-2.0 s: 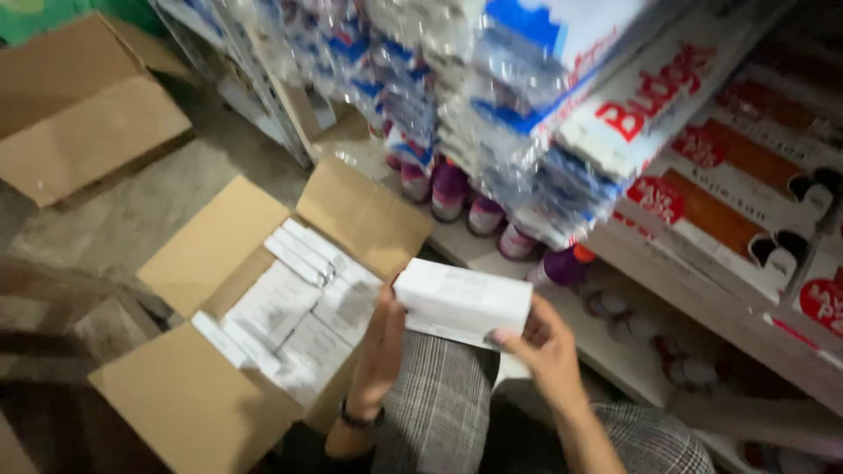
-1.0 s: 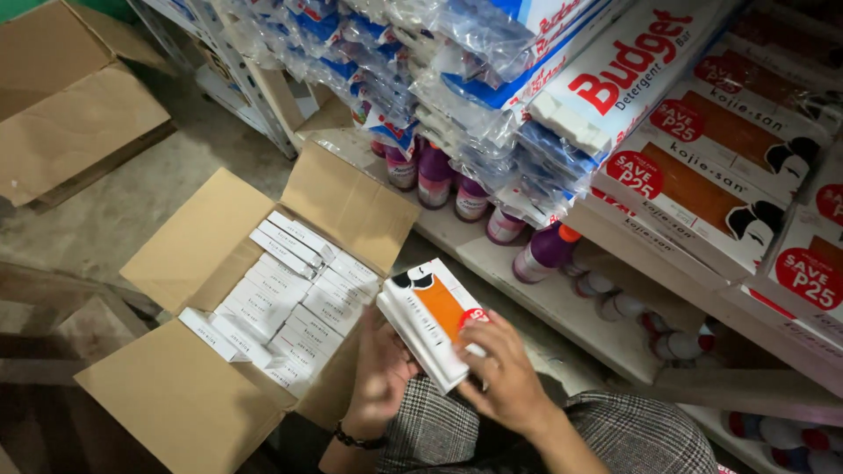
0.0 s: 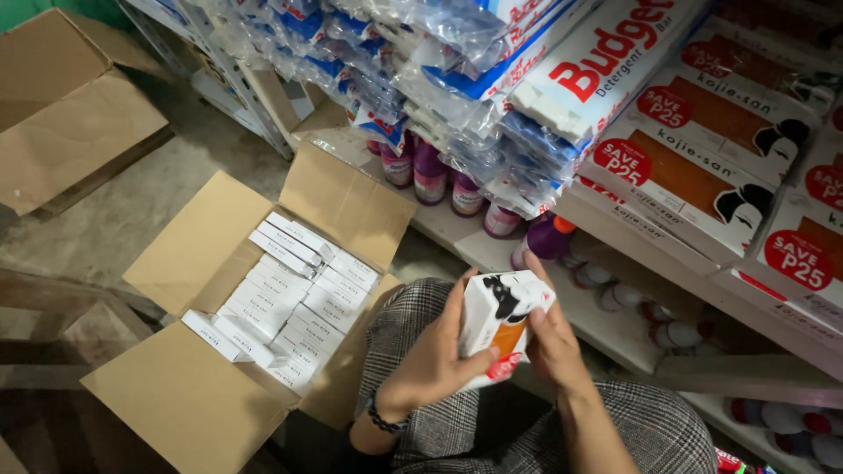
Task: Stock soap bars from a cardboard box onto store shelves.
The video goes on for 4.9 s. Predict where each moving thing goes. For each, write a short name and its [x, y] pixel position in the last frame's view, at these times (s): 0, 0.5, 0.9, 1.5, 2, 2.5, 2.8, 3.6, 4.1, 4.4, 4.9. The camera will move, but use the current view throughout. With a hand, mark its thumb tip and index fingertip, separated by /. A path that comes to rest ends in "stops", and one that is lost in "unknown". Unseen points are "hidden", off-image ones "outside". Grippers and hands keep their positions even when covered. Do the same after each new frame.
pair of white and orange Kojie-san soap boxes: [504, 323] [490, 321] [484, 309] [501, 317] [808, 359] outside outside outside outside outside outside
left hand: [494, 354]/[471, 270] [481, 348]/[466, 284] [453, 339]/[431, 272] [451, 334]/[448, 294] [659, 336]/[649, 244] outside [841, 6]/[805, 19] [798, 22]/[790, 14] [818, 4]/outside [798, 34]/[802, 22] outside
right hand: [538, 307]/[529, 260] [494, 349]/[503, 294] [524, 293]/[513, 279] [540, 354]/[554, 287] [743, 460]/outside outside outside outside outside outside outside/[829, 128]

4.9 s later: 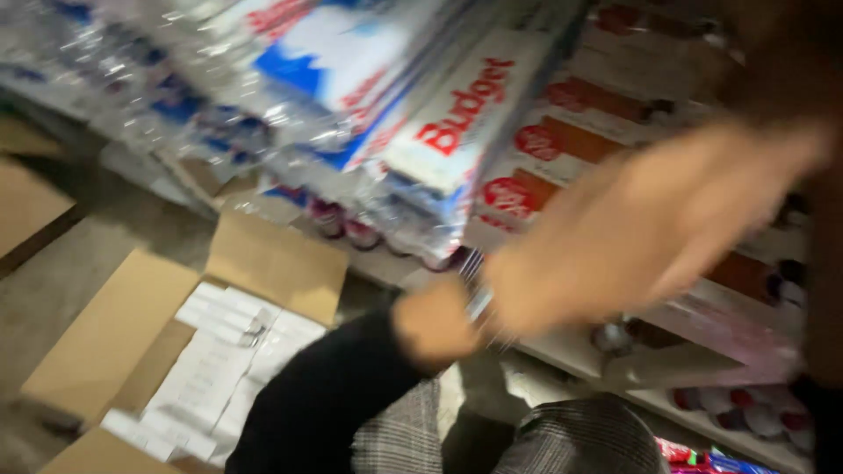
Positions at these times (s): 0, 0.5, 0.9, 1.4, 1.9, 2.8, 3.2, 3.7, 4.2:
pair of white and orange Kojie-san soap boxes: [145, 435] [145, 435] [145, 435] [145, 435] [171, 447] [181, 424] [180, 422] [205, 409] [203, 404]
left hand: [743, 213]/[786, 148] [264, 385]/[274, 374] [214, 413]/[215, 406] outside [157, 460]/outside [130, 466]/[107, 471] [188, 442]/[175, 443] [203, 441]/[199, 439] [190, 442]/[171, 440]
right hand: [669, 172]/[653, 152] [266, 442]/[241, 420] [214, 421]/[196, 405] [189, 466]/[174, 435] [204, 450]/[195, 415] [217, 423]/[199, 411] [218, 427]/[200, 414] [234, 425]/[220, 420] [249, 427]/[249, 410]

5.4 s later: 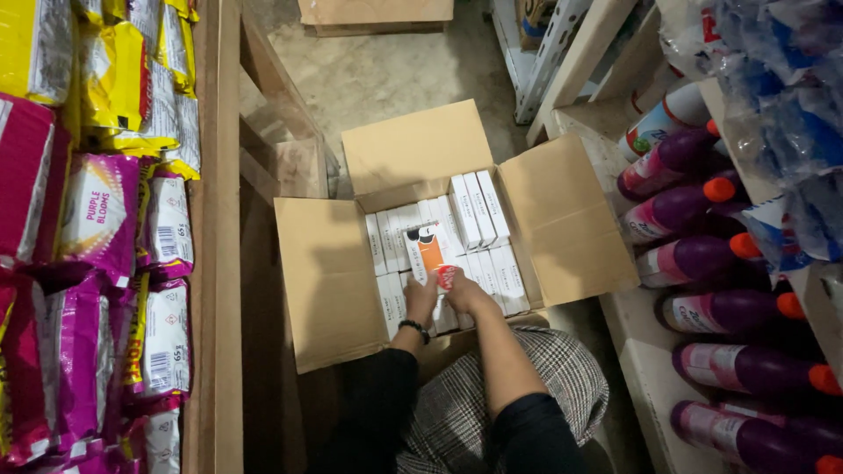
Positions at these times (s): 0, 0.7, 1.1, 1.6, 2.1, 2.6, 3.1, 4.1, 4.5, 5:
pair of white and orange Kojie-san soap boxes: [428, 254] [431, 266] [451, 240] [652, 461] outside outside outside outside outside outside
left hand: [434, 270]/[426, 276] [414, 269]/[428, 287] [428, 261]/[423, 252] outside/[654, 399] outside/[743, 464] [729, 471]/[728, 455] outside/[732, 461] outside/[691, 418] [659, 430]/[651, 404] [659, 441]/[659, 402]
right hand: [450, 295]/[462, 270] [452, 280]/[461, 286] [474, 280]/[507, 241] outside/[684, 442] outside outside outside outside/[735, 460] outside/[740, 465] outside

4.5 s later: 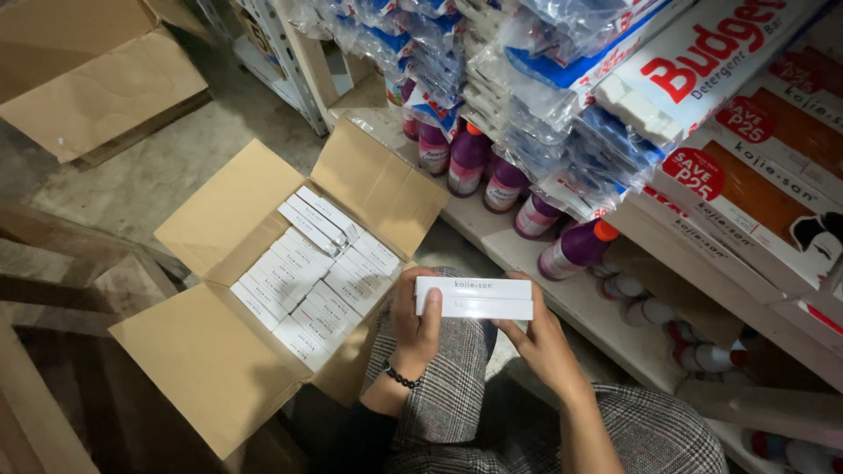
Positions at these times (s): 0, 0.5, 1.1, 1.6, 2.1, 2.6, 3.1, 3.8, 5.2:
pair of white and orange Kojie-san soap boxes: [474, 298] [519, 336] hidden outside outside outside stops
left hand: [434, 291]/[432, 278] [450, 298]/[452, 273] outside outside outside outside outside/[842, 174] outside [364, 290]/[371, 289]
right hand: [494, 319]/[511, 275] [538, 364]/[553, 321] outside outside outside outside outside outside [363, 271]/[351, 265]

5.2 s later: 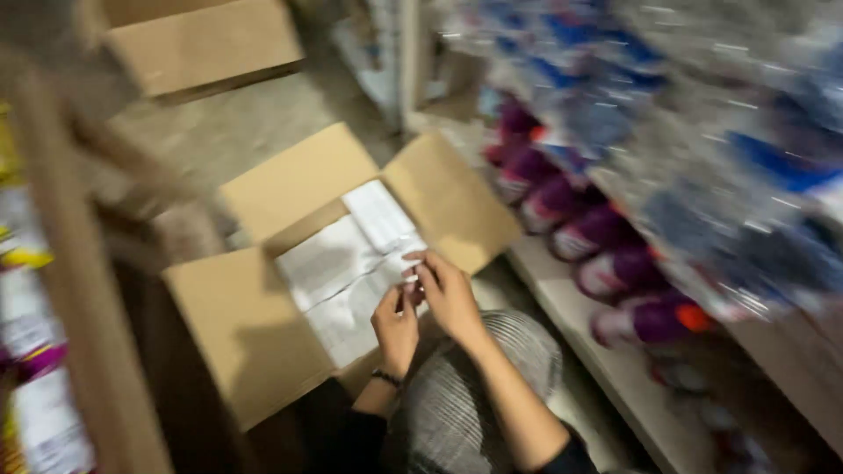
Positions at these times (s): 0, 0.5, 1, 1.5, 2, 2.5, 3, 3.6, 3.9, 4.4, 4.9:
pair of white and orange Kojie-san soap boxes: [375, 217] [359, 225] [348, 238] [334, 267] [410, 260] [554, 336] [562, 348] [591, 392] outside outside outside
left hand: [409, 285]/[415, 286] [363, 264]/[359, 259] [369, 248]/[345, 251] [337, 276]/[338, 278] [346, 275]/[365, 253] [489, 335]/[488, 306] [536, 375]/[536, 326] [544, 360]/[545, 330] [782, 456]/[767, 389] outside outside
right hand: [418, 268]/[407, 259] [380, 269]/[382, 244] [377, 275]/[364, 265] [374, 274]/[403, 261] [452, 269]/[451, 260] [617, 343]/[602, 328] [580, 378]/[600, 331] [638, 432]/[672, 382] outside outside outside

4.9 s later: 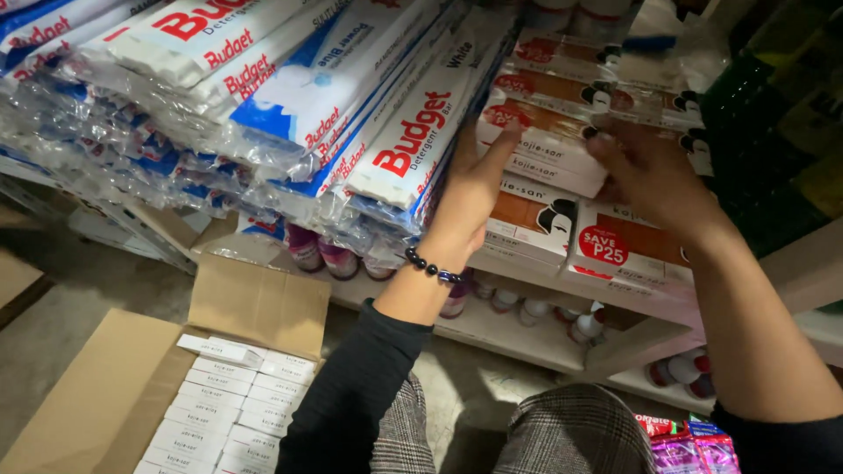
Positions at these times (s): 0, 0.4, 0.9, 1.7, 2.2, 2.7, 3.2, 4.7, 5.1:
pair of white and orange Kojie-san soap boxes: [543, 142] [539, 147] [529, 150] [530, 151] [529, 149] [530, 148] [534, 161] hidden hidden
white and orange Kojie-san soap boxes: [220, 350] [220, 350] [220, 350] [220, 350] [220, 350] [220, 350] [220, 350] [240, 376] [223, 392]
left hand: [515, 133]/[499, 97] [530, 173]/[476, 128] [536, 210]/[496, 158] [547, 222]/[495, 168] [551, 216]/[499, 168] [540, 200]/[515, 148] [526, 256]/[518, 208] [239, 384]/[249, 382] [222, 434]/[227, 411]
right hand: [589, 142]/[589, 131] [558, 189]/[584, 130] [556, 190]/[575, 132] [579, 193]/[577, 144] [576, 196]/[582, 145] [573, 191]/[582, 150] [620, 206]/[635, 164] [242, 402]/[232, 393] [197, 393]/[182, 352]

